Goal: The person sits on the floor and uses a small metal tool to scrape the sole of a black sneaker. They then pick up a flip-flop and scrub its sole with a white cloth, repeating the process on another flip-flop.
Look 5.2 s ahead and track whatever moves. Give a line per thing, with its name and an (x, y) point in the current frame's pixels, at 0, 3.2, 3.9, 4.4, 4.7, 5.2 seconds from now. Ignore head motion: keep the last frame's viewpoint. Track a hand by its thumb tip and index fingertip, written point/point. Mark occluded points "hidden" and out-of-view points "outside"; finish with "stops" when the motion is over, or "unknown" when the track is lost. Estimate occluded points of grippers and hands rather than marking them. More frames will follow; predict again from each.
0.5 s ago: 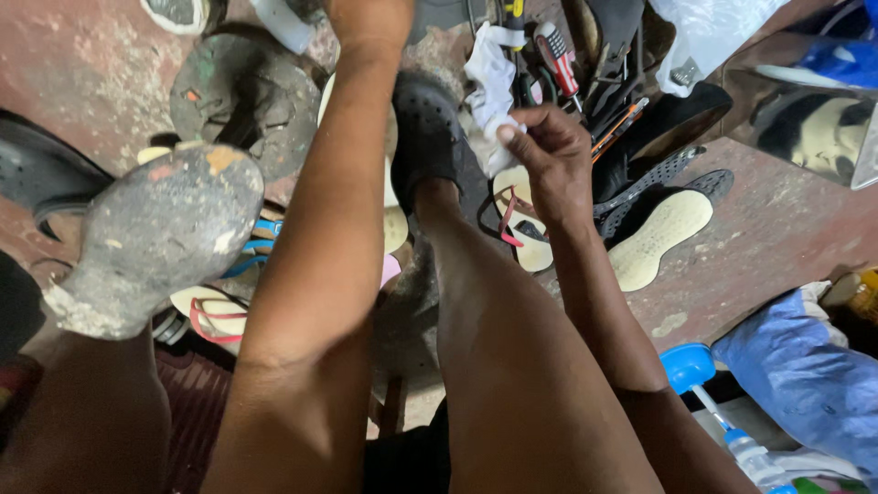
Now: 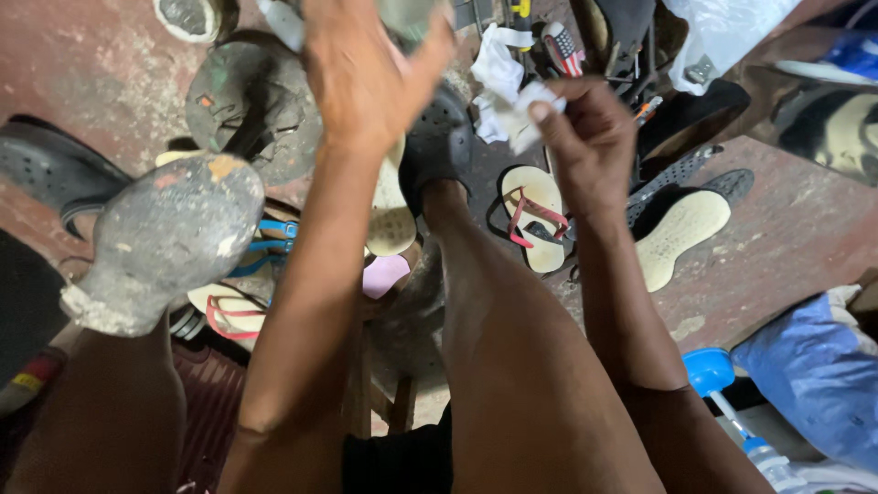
black sneaker with cream sole: (386, 172) (386, 172) (378, 173) outside outside outside
small white cloth: (523, 115) (519, 165) (558, 206) (707, 246) (752, 273) (739, 283)
right hand: (536, 109)/(541, 95) (522, 169)/(516, 160) (567, 206)/(560, 197) (762, 252)/(759, 229) (833, 279)/(840, 251) (815, 291)/(824, 259)

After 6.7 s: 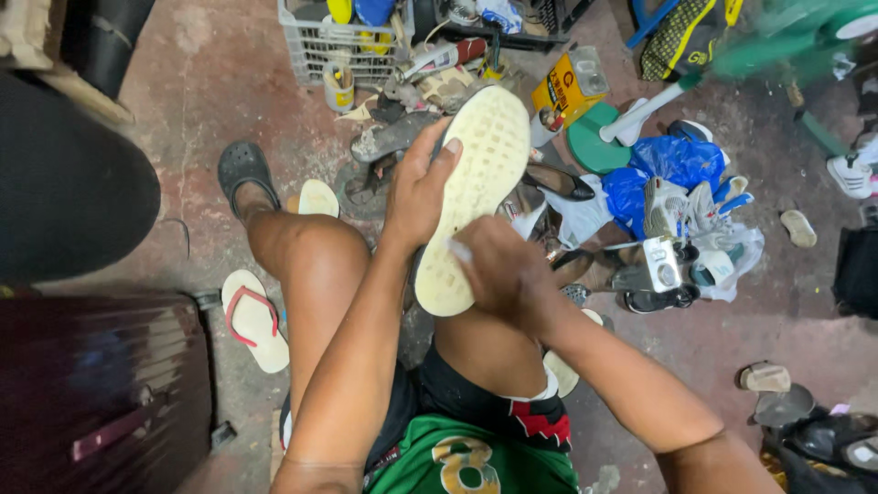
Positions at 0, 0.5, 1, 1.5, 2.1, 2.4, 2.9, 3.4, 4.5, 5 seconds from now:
black sneaker with cream sole: (471, 195) (478, 192) (478, 191) (478, 195) (485, 198) (485, 201) (487, 194) (484, 197) (491, 196) (493, 191)
small white cloth: (461, 251) (483, 207) (476, 226) (475, 242) (496, 199) (488, 202) (447, 256) (490, 211) (480, 235) (453, 255)
left hand: (456, 144)/(454, 117) (462, 147)/(458, 117) (463, 148)/(458, 116) (464, 149)/(462, 119) (459, 150)/(477, 125) (459, 146)/(482, 123) (463, 149)/(476, 120) (478, 150)/(468, 113) (477, 143)/(470, 118) (476, 136)/(468, 113)
right hand: (464, 229)/(468, 219) (465, 234)/(473, 222) (469, 238)/(476, 228) (473, 236)/(481, 232) (471, 223)/(482, 223) (468, 217)/(477, 217) (465, 250)/(458, 239) (484, 237)/(490, 228) (482, 253)/(483, 243) (459, 275)/(461, 260)

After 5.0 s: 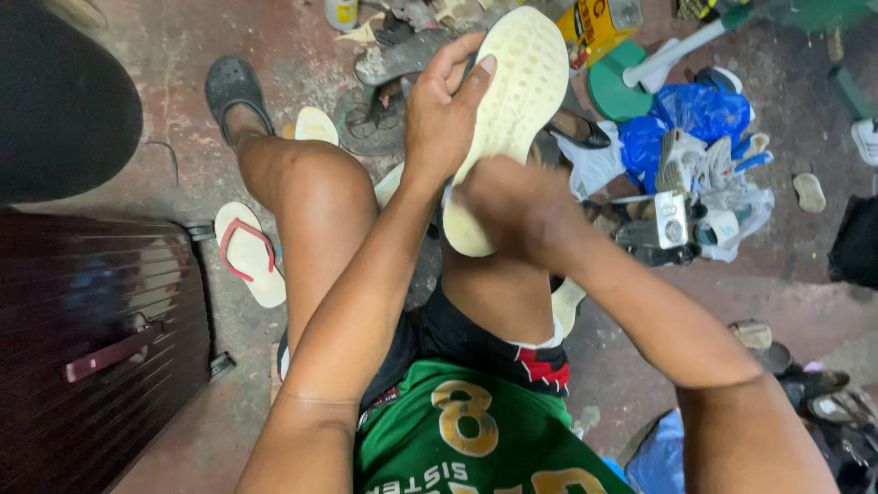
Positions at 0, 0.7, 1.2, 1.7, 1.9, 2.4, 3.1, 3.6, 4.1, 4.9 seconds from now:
black sneaker with cream sole: (503, 129) (494, 127) (488, 138) (476, 135) (480, 133) (475, 139) (480, 139) (445, 202) (445, 207) (451, 192)
small white cloth: (456, 196) (446, 254) (507, 186) (437, 227) (446, 213) (469, 140) (460, 217) (521, 177) (461, 177) (450, 234)
left hand: (489, 64)/(483, 36) (474, 61)/(477, 36) (469, 70)/(476, 41) (460, 71)/(463, 41) (460, 69)/(467, 42) (430, 60)/(468, 42) (463, 82)/(467, 41) (418, 119)/(456, 96) (433, 123)/(468, 100) (433, 139)/(441, 96)
right hand: (460, 217)/(464, 201) (480, 257)/(464, 241) (484, 197)/(494, 190) (453, 235)/(449, 217) (449, 212)/(448, 198) (453, 176)/(453, 162) (483, 215)/(475, 209) (502, 171)/(516, 160) (460, 167)/(466, 154) (469, 238)/(469, 222)

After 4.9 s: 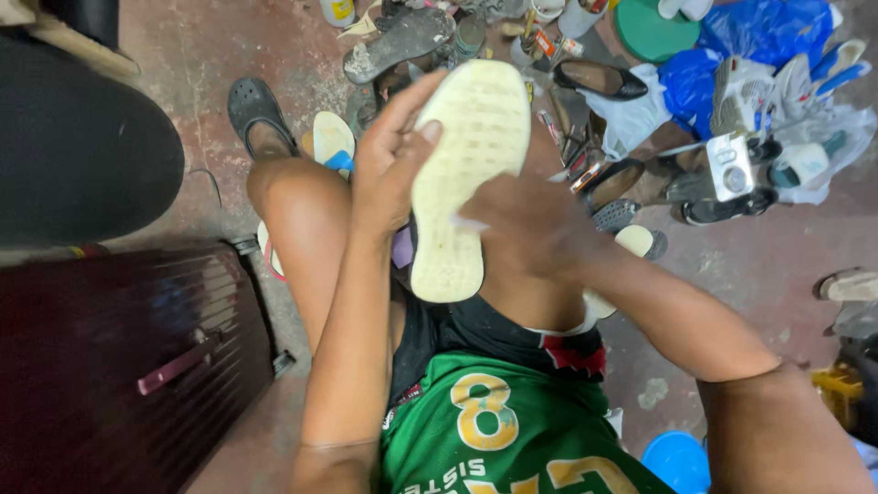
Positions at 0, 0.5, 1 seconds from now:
black sneaker with cream sole: (464, 178) (410, 201) (407, 216)
small white cloth: (469, 222) (663, 179) (589, 220)
left hand: (435, 127)/(439, 79) (401, 171)/(382, 146) (407, 179)/(394, 164)
right hand: (490, 223)/(488, 207) (692, 153)/(685, 155) (599, 207)/(596, 209)

